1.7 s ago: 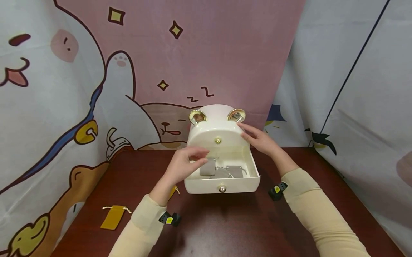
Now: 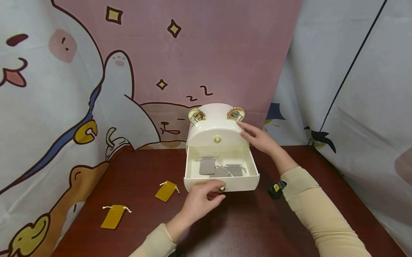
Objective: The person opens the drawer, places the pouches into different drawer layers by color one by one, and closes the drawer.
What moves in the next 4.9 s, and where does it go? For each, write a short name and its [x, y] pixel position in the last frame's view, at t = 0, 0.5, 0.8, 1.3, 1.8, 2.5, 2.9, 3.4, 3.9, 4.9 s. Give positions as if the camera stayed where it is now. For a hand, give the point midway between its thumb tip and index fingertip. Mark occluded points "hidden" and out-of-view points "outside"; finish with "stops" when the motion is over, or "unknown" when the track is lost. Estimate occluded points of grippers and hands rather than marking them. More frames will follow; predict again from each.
cream rectangular drawer with gold knob: [221, 173] [219, 171] [219, 167] [219, 161] [218, 155] stops
left hand: [229, 192] [225, 187] [226, 183] [226, 170] [224, 159] [224, 156] [225, 163] [224, 170] stops

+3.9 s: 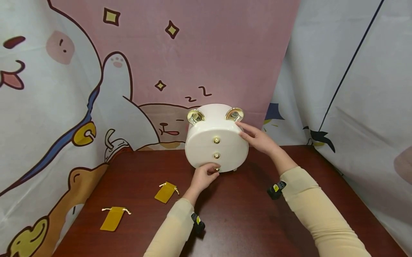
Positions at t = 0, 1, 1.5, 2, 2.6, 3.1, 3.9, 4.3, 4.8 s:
cream curved drawer with gold knob: [217, 167] [217, 169] [218, 175] [218, 181] stops
left hand: [224, 171] [224, 173] [224, 186] [225, 197] [225, 200] [217, 188] [186, 176] [179, 177] [176, 178]

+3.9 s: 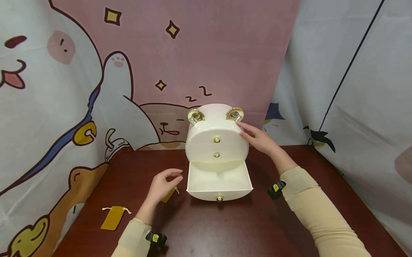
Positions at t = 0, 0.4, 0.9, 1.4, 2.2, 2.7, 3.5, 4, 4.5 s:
yellow drawstring pouch: [168, 195] [168, 195] [168, 195] [166, 193] [167, 194] [170, 179] [205, 174] [223, 184] [223, 184]
left hand: [186, 176] [179, 176] [176, 178] [176, 183] [174, 186] [174, 169] [209, 162] [226, 158] [227, 160]

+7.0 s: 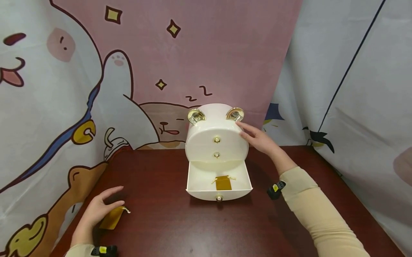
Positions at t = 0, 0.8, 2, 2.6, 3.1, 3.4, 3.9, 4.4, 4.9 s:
yellow drawstring pouch: [112, 218] [112, 218] [116, 215] [125, 211] [144, 199] [159, 189] [183, 174] [201, 174] [208, 183]
left hand: [128, 194] [125, 204] [124, 207] [131, 201] [149, 189] [163, 181] [189, 165] [208, 165] [208, 162]

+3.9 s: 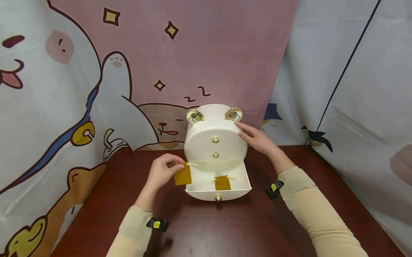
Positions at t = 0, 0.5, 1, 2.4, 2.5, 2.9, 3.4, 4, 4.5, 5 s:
cream curved drawer with gold knob: [218, 183] [218, 183] [218, 183] [218, 183] [218, 183] [218, 183] [218, 183] [218, 182] [218, 180] [217, 174]
yellow drawstring pouch: [182, 174] [200, 175] [207, 184] stops
left hand: [187, 166] [206, 165] [207, 162] [187, 174] [193, 179] [218, 203] [224, 203] [224, 201] [224, 197] [224, 183]
right hand: [242, 128] [241, 129] [242, 128] [260, 154] [259, 154] [255, 156] [255, 162] [254, 153] [252, 147] [252, 146]

